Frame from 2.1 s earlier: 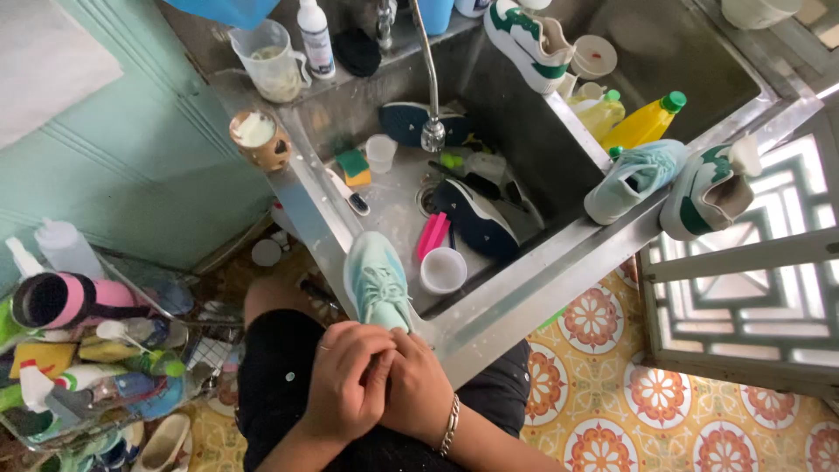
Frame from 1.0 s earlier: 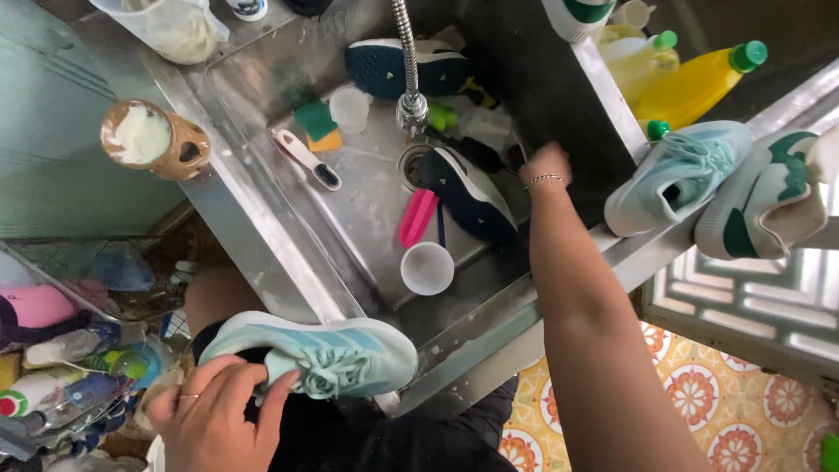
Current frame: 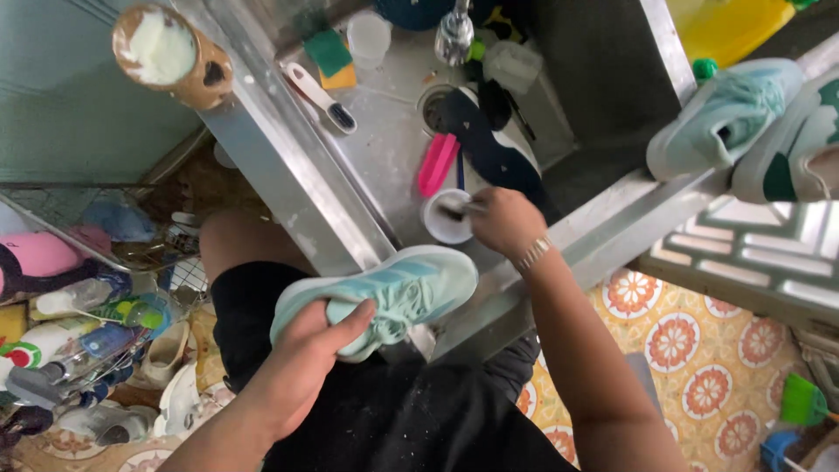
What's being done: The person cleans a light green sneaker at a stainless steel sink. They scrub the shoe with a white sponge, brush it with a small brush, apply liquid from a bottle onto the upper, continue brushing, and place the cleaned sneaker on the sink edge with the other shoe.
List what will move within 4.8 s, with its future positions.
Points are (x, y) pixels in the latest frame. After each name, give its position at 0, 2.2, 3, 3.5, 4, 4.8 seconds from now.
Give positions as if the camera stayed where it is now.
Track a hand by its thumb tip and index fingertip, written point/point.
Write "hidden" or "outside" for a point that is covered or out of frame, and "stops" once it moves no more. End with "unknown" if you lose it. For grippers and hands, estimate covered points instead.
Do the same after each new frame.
light green sneaker: (378, 300) (402, 301) (402, 279) (401, 286) (396, 294) (392, 287)
white-headed brush with grey handle: (465, 207) (443, 344) (435, 319) (433, 327) (229, 158) (289, 129)
left hand: (364, 305)/(384, 300) (417, 296)/(414, 280) (413, 279)/(407, 263) (425, 287)/(423, 270) (376, 278)/(406, 259) (354, 275)/(393, 252)

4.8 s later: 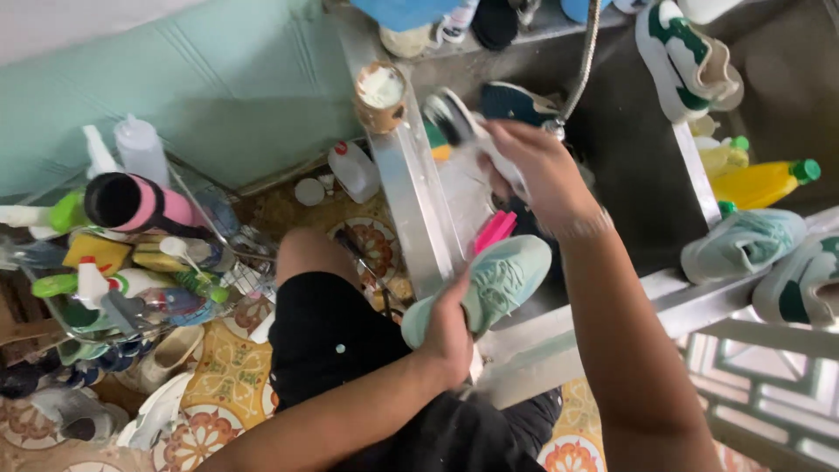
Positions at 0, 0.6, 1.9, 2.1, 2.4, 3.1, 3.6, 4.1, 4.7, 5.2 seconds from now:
light green sneaker: (485, 288) (502, 271) (517, 270) (516, 273) (518, 273) (522, 267) (516, 271) (508, 269) stops
white-headed brush with grey handle: (475, 138) (546, 300) (515, 315) (565, 289) (573, 286) (536, 302) (573, 289) (534, 315) (528, 316) (543, 302)
left hand: (461, 268)/(490, 262) (452, 248)/(490, 245) (466, 244)/(504, 248) (467, 246)/(502, 248) (472, 248)/(503, 248) (492, 255)/(511, 247) (486, 252)/(508, 248) (462, 223)/(509, 247) (458, 223)/(503, 246) (466, 229)/(506, 249)
right hand: (498, 132)/(476, 129) (531, 301)/(547, 290) (520, 313)/(530, 300) (551, 293)/(561, 286) (554, 289)/(569, 285) (535, 299)/(548, 294) (556, 293)/(559, 292) (527, 310)/(544, 302) (526, 313)/(537, 302) (539, 301)/(554, 296)

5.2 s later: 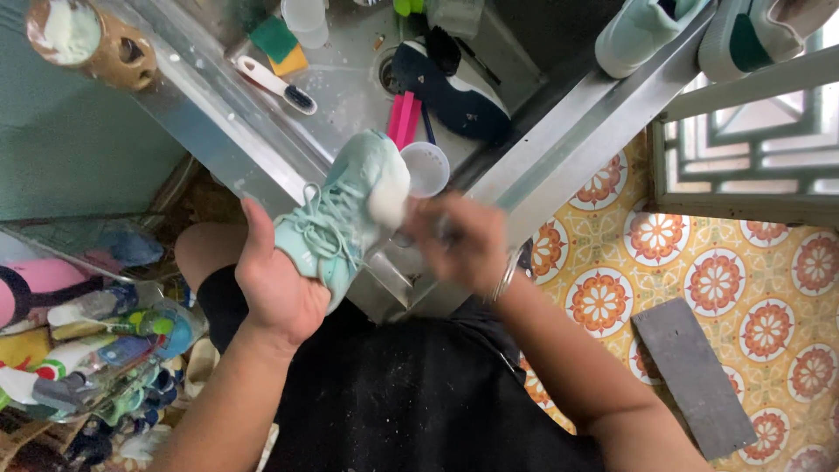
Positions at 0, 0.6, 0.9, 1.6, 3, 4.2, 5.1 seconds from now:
white-headed brush with grey handle: (417, 220) (434, 208) (432, 203) (414, 218) (413, 212) (417, 232) (408, 242)
left hand: (239, 200)/(347, 185) (279, 214)/(359, 199) (279, 216)/(360, 201) (281, 220)/(359, 200) (283, 220)/(358, 198) (285, 224)/(356, 200) (275, 221)/(353, 198)
right hand: (414, 221)/(423, 208) (427, 213)/(434, 197) (425, 209)/(432, 189) (407, 219)/(415, 205) (419, 205)/(421, 200) (421, 229)/(422, 219) (419, 231)/(415, 212)

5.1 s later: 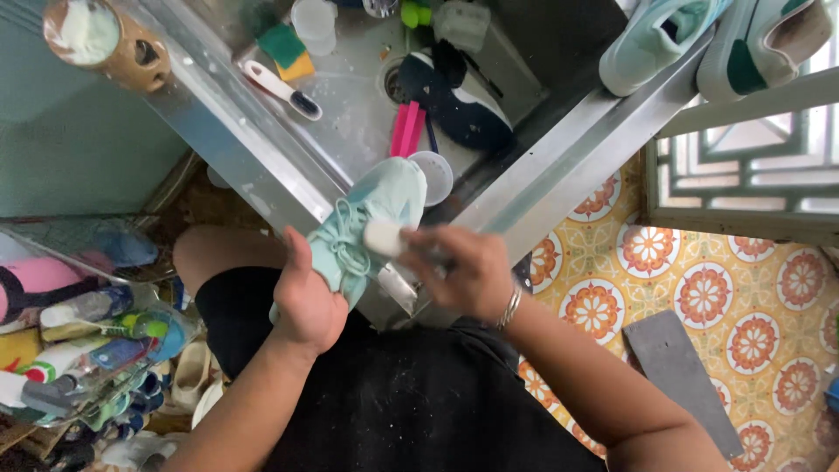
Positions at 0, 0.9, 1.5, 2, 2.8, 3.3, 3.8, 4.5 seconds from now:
light green sneaker: (363, 227) (358, 224) (350, 224) (361, 245) (386, 249) (381, 241) (379, 248) (375, 252)
white-headed brush with grey handle: (414, 250) (461, 135) (476, 153) (490, 171) (494, 230) (455, 250) (487, 228) (457, 253)
left hand: (285, 228)/(359, 206) (279, 228)/(348, 205) (270, 229)/(338, 201) (382, 289)/(380, 257) (446, 304)/(448, 250) (438, 296)/(445, 247) (424, 301)/(431, 255) (420, 299)/(426, 257)
right hand: (426, 240)/(422, 221) (455, 154)/(457, 133) (417, 185)/(426, 180) (477, 193)/(482, 167) (477, 234)/(485, 225) (462, 236)/(473, 230) (479, 229)/(489, 219) (463, 242)/(471, 227)

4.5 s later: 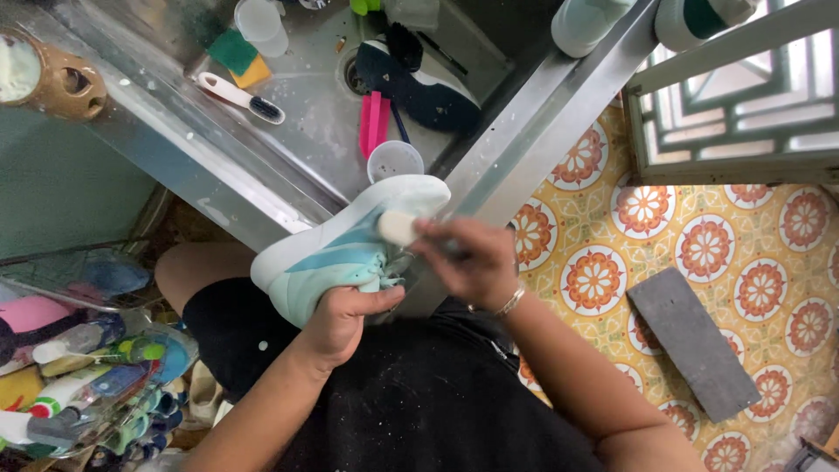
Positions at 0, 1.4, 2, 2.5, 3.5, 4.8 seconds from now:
light green sneaker: (345, 249) (344, 251) (363, 238) (374, 235) (372, 227) (368, 225)
white-headed brush with grey handle: (429, 240) (421, 241) (404, 245) (419, 220) (380, 247) (406, 236)
left hand: (394, 290)/(399, 247) (407, 304)/(412, 251) (437, 296)/(425, 240) (446, 293)/(433, 251) stops
right hand: (434, 228)/(439, 212) (423, 235)/(426, 218) (409, 246)/(407, 230) (411, 242)/(404, 225) (389, 264)/(369, 247) (404, 237)/(401, 221)

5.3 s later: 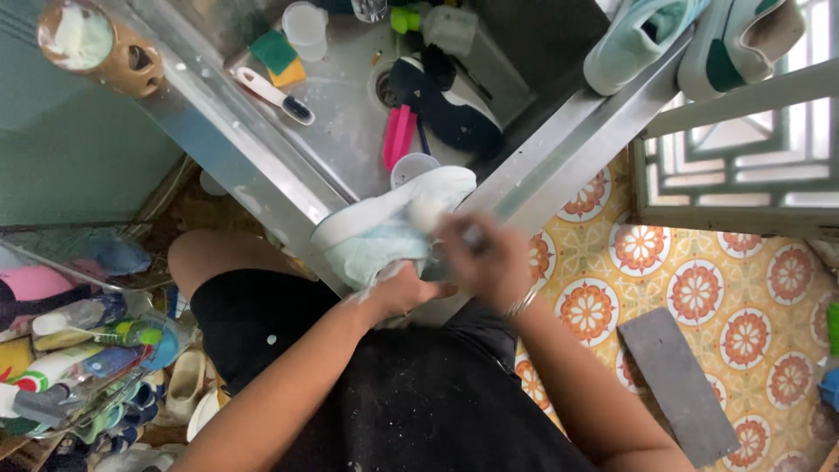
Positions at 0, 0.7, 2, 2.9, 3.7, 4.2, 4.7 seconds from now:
light green sneaker: (385, 227) (385, 222) (385, 227) (391, 229) (386, 221) (394, 221) (402, 212)
white-headed brush with grey handle: (452, 227) (428, 261) (431, 241) (469, 194) (439, 239) (480, 216) (423, 267)
left hand: (454, 290)/(438, 248) (437, 300)/(441, 247) (446, 296)/(424, 246) (453, 295)/(434, 243) (451, 299)/(441, 245) (328, 238)/(416, 205) (279, 232)/(404, 198)
right hand: (447, 229)/(455, 218) (436, 247)/(442, 235) (431, 236)/(435, 220) (447, 218)/(446, 200) (441, 238)/(445, 226) (453, 235)/(460, 220) (427, 257)/(430, 242)

